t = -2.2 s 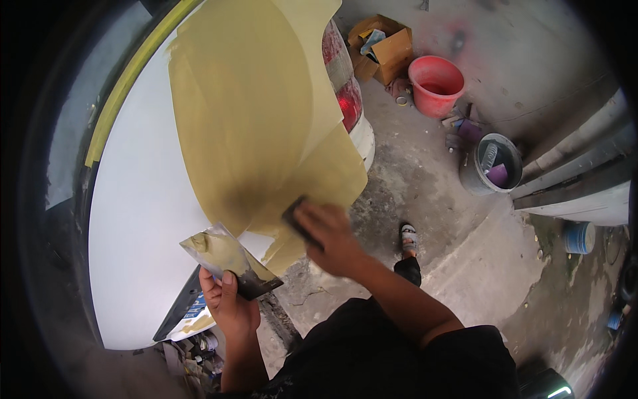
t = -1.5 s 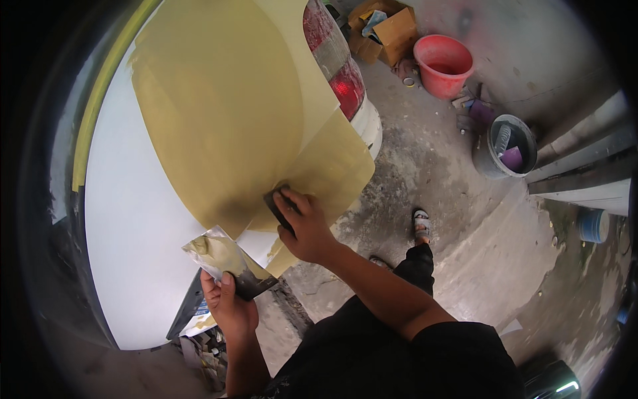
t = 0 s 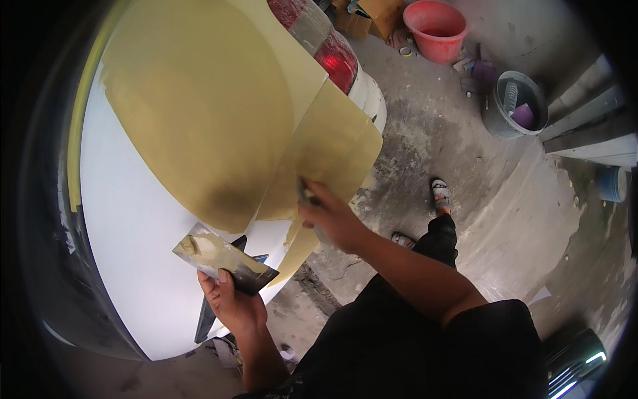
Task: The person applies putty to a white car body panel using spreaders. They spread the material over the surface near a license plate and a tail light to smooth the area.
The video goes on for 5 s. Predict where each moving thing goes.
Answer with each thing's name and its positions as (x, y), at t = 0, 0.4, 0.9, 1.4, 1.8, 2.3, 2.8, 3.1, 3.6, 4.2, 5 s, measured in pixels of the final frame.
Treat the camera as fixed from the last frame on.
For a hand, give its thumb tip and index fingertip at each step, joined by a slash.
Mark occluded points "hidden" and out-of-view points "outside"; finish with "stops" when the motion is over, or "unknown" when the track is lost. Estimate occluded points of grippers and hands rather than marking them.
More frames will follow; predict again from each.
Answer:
metal spreader loaded with putty: (225, 259) (227, 266) (224, 267) (226, 268) (228, 268) (266, 289) (234, 318) (235, 319) (319, 263) (271, 172) (242, 211)
dark metal putty spreader: (309, 204) (268, 199) (261, 216) (262, 212) (263, 222) (262, 246) (219, 280) (217, 276) (301, 180) (358, 46) (281, 7)
left hand: (224, 274)/(209, 254) (224, 278)/(209, 260) (222, 279)/(207, 262) (222, 281)/(209, 264) (226, 281)/(213, 261) (261, 299)/(259, 269) (235, 323)/(222, 296) (233, 326)/(222, 293) (308, 281)/(305, 234) (283, 197)/(251, 172) (249, 232)/(228, 214)
right hand: (300, 220)/(294, 185) (263, 215)/(272, 181) (260, 232)/(264, 199) (261, 226)/(269, 195) (265, 239)/(263, 208) (282, 204)/(277, 176) (248, 205)/(264, 176) (239, 246)/(241, 240) (317, 197)/(294, 170) (391, 79)/(344, 40) (312, 37)/(276, 8)

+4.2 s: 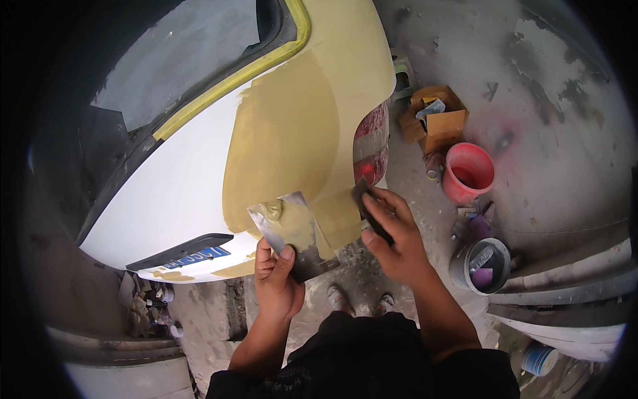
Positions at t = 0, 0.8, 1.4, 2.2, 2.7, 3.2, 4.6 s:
metal spreader loaded with putty: (293, 236) (260, 235) (256, 246) (241, 252) (248, 250) (259, 247) (258, 249)
dark metal putty spreader: (371, 209) (361, 140) (344, 141) (322, 213) (350, 152) (350, 189) (321, 221)
left hand: (291, 252)/(283, 227) (257, 249)/(250, 229) (253, 258)/(247, 243) (236, 261)/(234, 249) (243, 260)/(240, 246) (253, 256)/(252, 243) (251, 257)/(250, 240)
right hand: (371, 235)/(368, 201) (360, 172)/(358, 139) (344, 176)/(340, 142) (318, 234)/(320, 211) (353, 182)/(346, 151) (346, 211)/(344, 186) (309, 238)/(320, 214)

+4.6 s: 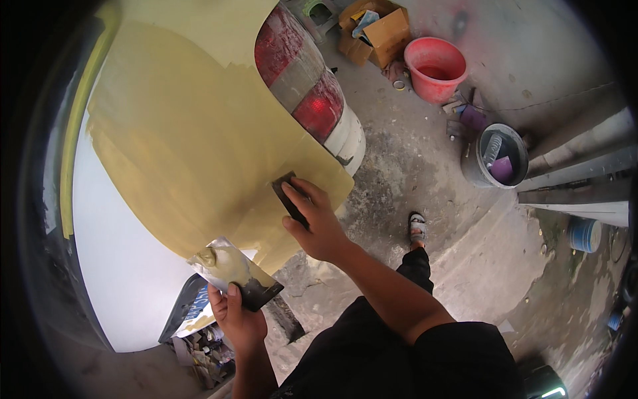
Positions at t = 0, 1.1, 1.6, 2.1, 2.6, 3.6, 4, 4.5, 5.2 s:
metal spreader loaded with putty: (235, 273) (227, 281) (220, 275) (229, 262) (236, 273) (257, 293) (250, 301) (244, 306) (257, 245)
dark metal putty spreader: (291, 198) (267, 222) (287, 84) (279, 131) (303, 129) (253, 256) (244, 264) (235, 268) (311, 146)
left hand: (233, 288)/(222, 268) (226, 294)/(213, 276) (218, 289)/(206, 270) (227, 278)/(213, 256) (236, 285)/(223, 267) (255, 306)/(254, 275) (245, 313)/(244, 282) (241, 315)/(240, 290) (253, 276)/(243, 237)
right hand: (288, 225)/(285, 191) (265, 250)/(262, 214) (301, 125)/(290, 77) (290, 165)/(270, 127) (317, 161)/(293, 130) (249, 145)/(284, 100) (304, 175)/(326, 139) (258, 203)/(282, 162) (337, 152)/(323, 118)

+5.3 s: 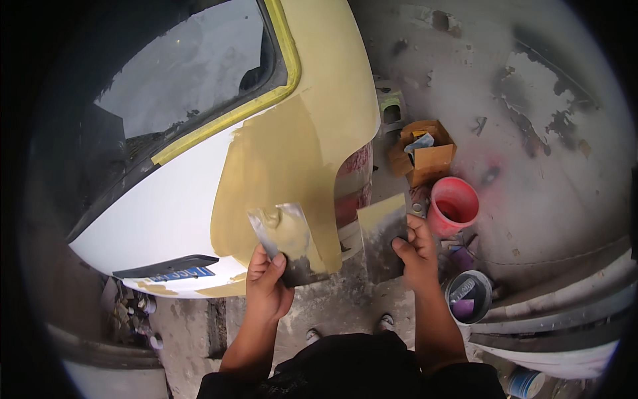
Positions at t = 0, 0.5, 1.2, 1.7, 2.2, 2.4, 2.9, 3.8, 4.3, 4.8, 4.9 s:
metal spreader loaded with putty: (289, 244) (377, 238) (345, 254) (334, 236) (301, 250) (299, 259) (307, 258) (307, 262) (299, 267) (291, 253) (280, 249)
dark metal putty spreader: (385, 237) (401, 246) (383, 213) (357, 208) (337, 100) (328, 91) (314, 102) (346, 163) (354, 182) (343, 247) (354, 190)
left hand: (283, 259)/(281, 233) (368, 257)/(366, 228) (335, 261)/(336, 233) (328, 246)/(320, 218) (297, 263)/(290, 241) (296, 269)/(290, 250) (301, 269)/(297, 249) (303, 271)/(297, 253) (295, 276)/(287, 256) (285, 264)/(273, 238) (276, 263)/(263, 237)
right hand: (389, 242)/(392, 220) (404, 245)/(406, 222) (408, 237)/(381, 232) (381, 238)/(357, 224) (354, 131)/(330, 103) (342, 120)/(318, 94) (332, 132)/(306, 104) (356, 186)/(334, 163) (360, 202)/(343, 183) (357, 266)/(339, 247) (363, 223)/(344, 197)

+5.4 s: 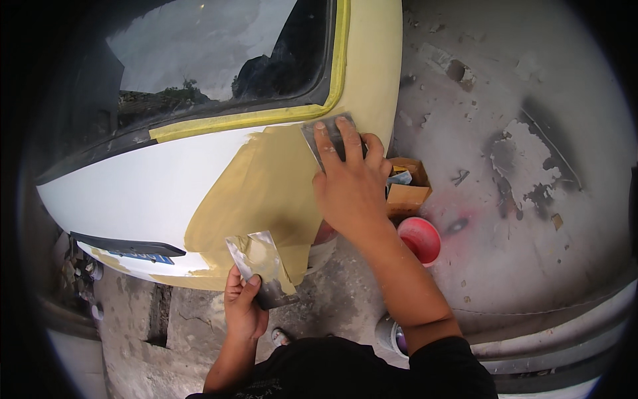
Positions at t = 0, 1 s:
dark metal putty spreader: (332, 140) (364, 176)
right hand: (329, 175)/(322, 132) (365, 206)/(356, 174)

